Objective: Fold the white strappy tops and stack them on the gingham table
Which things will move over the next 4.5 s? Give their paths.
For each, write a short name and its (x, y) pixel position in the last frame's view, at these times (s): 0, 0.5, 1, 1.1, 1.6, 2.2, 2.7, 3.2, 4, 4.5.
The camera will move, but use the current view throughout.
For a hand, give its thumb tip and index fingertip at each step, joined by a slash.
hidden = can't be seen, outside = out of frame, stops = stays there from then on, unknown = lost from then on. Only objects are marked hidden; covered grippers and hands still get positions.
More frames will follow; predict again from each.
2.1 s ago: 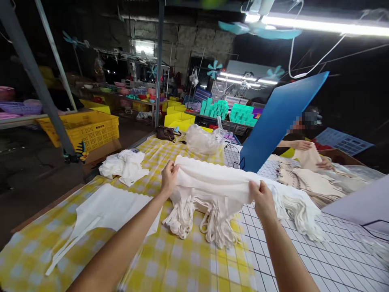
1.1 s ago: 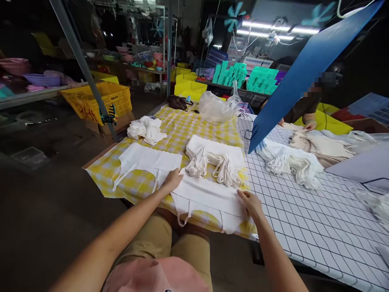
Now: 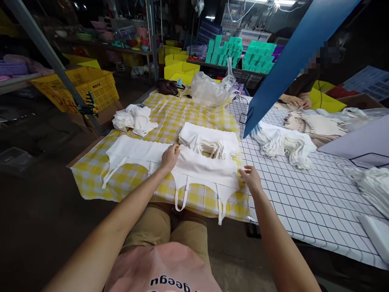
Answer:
left hand: (179, 151)/(180, 150) (189, 192)/(185, 188) (184, 187)/(184, 188) (183, 182)/(183, 183) (185, 163)/(184, 165) (184, 161)/(183, 163) (183, 161)/(182, 163) (181, 173)/(182, 169) (180, 191)/(182, 186) (187, 157)/(181, 158)
right hand: (240, 169)/(243, 168) (218, 194)/(219, 198) (226, 187)/(221, 188) (225, 184)/(220, 184) (223, 172)/(221, 174) (222, 171)/(222, 173) (223, 171)/(222, 174) (226, 179)/(228, 177) (226, 197)/(225, 195) (232, 172)/(235, 173)

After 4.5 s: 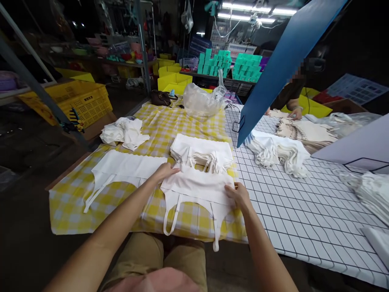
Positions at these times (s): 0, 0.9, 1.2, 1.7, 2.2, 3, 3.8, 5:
white strappy top: (198, 188) (199, 188) (205, 178) (196, 212) (197, 219) (102, 223) (131, 169) (134, 169)
right hand: (226, 185)/(230, 186) (231, 187)/(230, 189) (241, 178)/(241, 182) (241, 228)/(236, 225) (237, 244)/(234, 242) (166, 224)/(162, 231) (165, 160)/(166, 164) (166, 159)/(168, 163)

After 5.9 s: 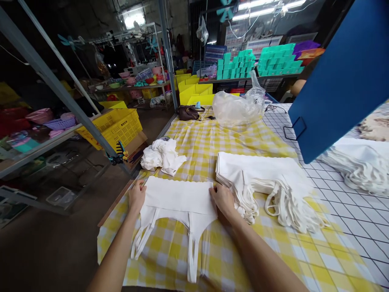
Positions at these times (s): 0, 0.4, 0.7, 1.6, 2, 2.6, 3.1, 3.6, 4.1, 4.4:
white strappy top: (261, 171) (261, 171) (261, 171) (254, 171) (261, 166) (370, 192) (285, 264) (268, 247) (268, 248) (271, 251)
left hand: (144, 187)/(144, 183) (155, 190)/(153, 180) (191, 192)/(191, 182) (222, 158)/(221, 157) (225, 153)/(225, 152) (239, 151)/(228, 153) (219, 212)/(218, 210) (251, 274)/(243, 263) (238, 288)/(237, 278) (245, 291)/outside
right hand: (213, 189)/(214, 192) (212, 191)/(211, 182) (243, 193)/(240, 183) (297, 167)/(295, 165) (305, 158)/(300, 160) outside (357, 251)/(364, 259) (321, 287)/(315, 276) outside outside

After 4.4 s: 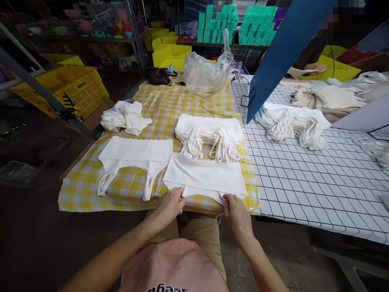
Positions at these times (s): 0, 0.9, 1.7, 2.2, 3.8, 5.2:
white strappy top: (205, 177) (204, 177) (206, 178) (207, 178) (214, 169) (145, 194)
left hand: (182, 198)/(182, 200) (182, 168)/(181, 173) (182, 187)/(175, 191) (185, 186)/(179, 190) (168, 166)/(167, 165) (70, 173)/(70, 171)
right hand: (227, 200)/(222, 198) (225, 178)/(224, 180) (235, 197)/(236, 194) (235, 195)/(233, 192) (274, 178)/(264, 175) (211, 190)/(208, 192)

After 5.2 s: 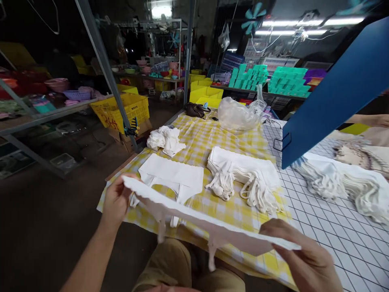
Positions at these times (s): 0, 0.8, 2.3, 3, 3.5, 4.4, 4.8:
white strappy top: (204, 223) (174, 179) (172, 176) (175, 174) (166, 172) stops
left hand: (137, 183)/(135, 180) (151, 156)/(152, 159) (145, 164)/(145, 158) (153, 175)/(154, 171) (207, 155)/(209, 152) (219, 149)/(219, 149) (224, 145)/(225, 146)
right hand: (269, 240)/(262, 240) (201, 171)/(200, 176) (203, 171)/(206, 169) (202, 172)/(201, 167) (275, 169)/(278, 167) (272, 166)/(273, 167) (277, 162)/(275, 164)

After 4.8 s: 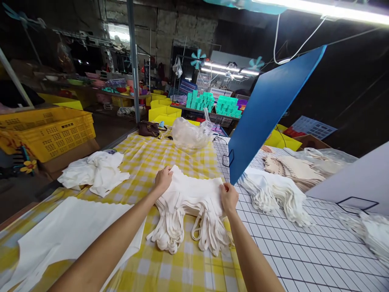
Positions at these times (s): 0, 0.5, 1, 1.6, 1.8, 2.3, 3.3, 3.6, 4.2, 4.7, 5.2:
white strappy top: (194, 190) (222, 190) (201, 262) outside outside outside outside (184, 290) (184, 285) (178, 291) (182, 288)
left hand: (171, 172)/(173, 172) (165, 155)/(168, 152) (144, 203)/(146, 199) outside outside outside (139, 250)/(139, 252) (145, 232)/(147, 230) outside outside (150, 248)/(159, 251)
right hand: (223, 184)/(222, 187) (284, 181)/(278, 179) (276, 246)/(272, 241) outside outside outside (231, 276)/(239, 291) (229, 256)/(231, 258) outside outside (214, 267)/(213, 269)

